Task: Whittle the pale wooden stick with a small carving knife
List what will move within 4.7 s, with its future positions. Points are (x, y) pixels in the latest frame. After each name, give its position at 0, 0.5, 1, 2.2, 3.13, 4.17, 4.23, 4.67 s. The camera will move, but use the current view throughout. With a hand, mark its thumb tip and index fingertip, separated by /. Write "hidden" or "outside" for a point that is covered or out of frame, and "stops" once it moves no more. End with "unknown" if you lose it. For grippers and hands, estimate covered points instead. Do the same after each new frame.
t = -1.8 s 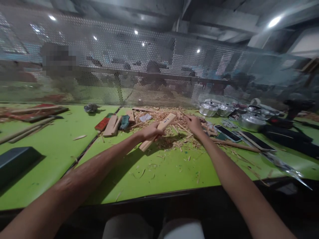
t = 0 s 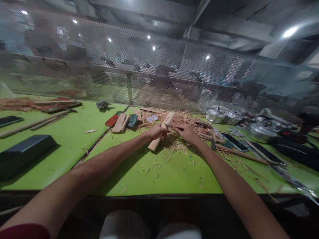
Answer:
pale flat wooden stick: (162, 131) (164, 135) (164, 132) (167, 131) (171, 133) stops
small carving knife: (171, 127) (179, 122) (183, 121) (174, 124) (195, 120) (179, 126) (180, 127) (176, 131)
left hand: (171, 132)/(167, 129) (173, 137)/(170, 131) (171, 134)/(169, 130) (172, 134)/(173, 130) (174, 137)/(174, 134) stops
right hand: (173, 128)/(169, 128) (181, 123)/(178, 123) (182, 121)/(179, 124) (174, 123)/(174, 126) (197, 115)/(196, 122) (181, 130)/(181, 131) (182, 128)/(183, 130) (178, 132)/(179, 131)

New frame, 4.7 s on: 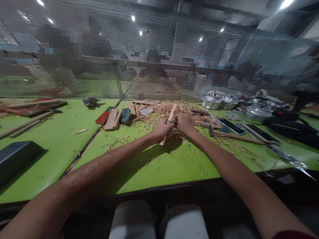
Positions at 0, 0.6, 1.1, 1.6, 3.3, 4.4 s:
pale flat wooden stick: (168, 125) (181, 134) (168, 122) (169, 122) (167, 126) (170, 130)
small carving knife: (173, 121) (173, 121) (173, 121) (174, 118) (175, 117) (181, 113)
left hand: (174, 127)/(173, 126) (185, 138)/(184, 132) (176, 128)/(173, 121) (175, 128)/(174, 122) (172, 129)/(170, 128) (177, 132)/(177, 130)
right hand: (175, 122)/(176, 122) (191, 115)/(190, 116) (174, 123)/(172, 122) (180, 119)/(179, 119) (181, 119)/(181, 119) (187, 118)/(187, 118)

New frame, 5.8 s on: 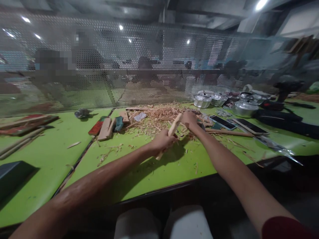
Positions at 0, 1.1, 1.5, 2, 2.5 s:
pale flat wooden stick: (169, 135) (163, 131) (168, 132) (163, 129) (173, 132)
small carving knife: hidden (174, 117) (183, 113) (172, 116) hidden
left hand: (176, 138)/(175, 135) (172, 133)/(168, 130) (177, 137)/(176, 135) (172, 133)/(169, 130) (181, 139)/(177, 137)

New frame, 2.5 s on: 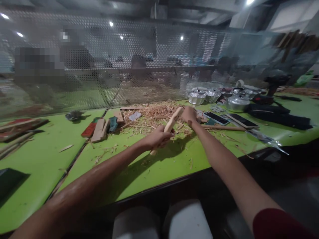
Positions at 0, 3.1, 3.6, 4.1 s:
pale flat wooden stick: (166, 130) hidden (154, 133) (144, 126)
small carving knife: hidden (157, 113) (163, 110) (168, 107)
right hand: (183, 112)/(183, 113) (160, 114)/(163, 114) unknown

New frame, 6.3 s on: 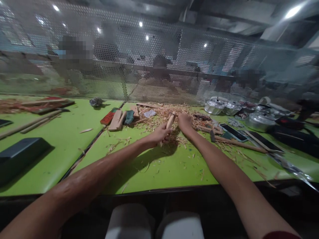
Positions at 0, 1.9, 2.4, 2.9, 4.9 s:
pale flat wooden stick: (167, 129) (163, 124) (164, 124) (169, 129) (168, 122)
small carving knife: (176, 116) (176, 112) hidden hidden (192, 111)
left hand: (173, 130)/(174, 124) (170, 129)/(168, 125) (169, 130)/(166, 124) (175, 137)/(175, 131) (173, 126)/(171, 128)

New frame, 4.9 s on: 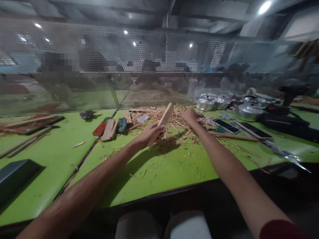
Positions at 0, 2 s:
pale flat wooden stick: (160, 125) (152, 120)
small carving knife: (184, 110) (168, 114)
left hand: (166, 128)/(165, 130) (156, 118)/(148, 114)
right hand: (184, 112)/(185, 116) (161, 118)/(166, 125)

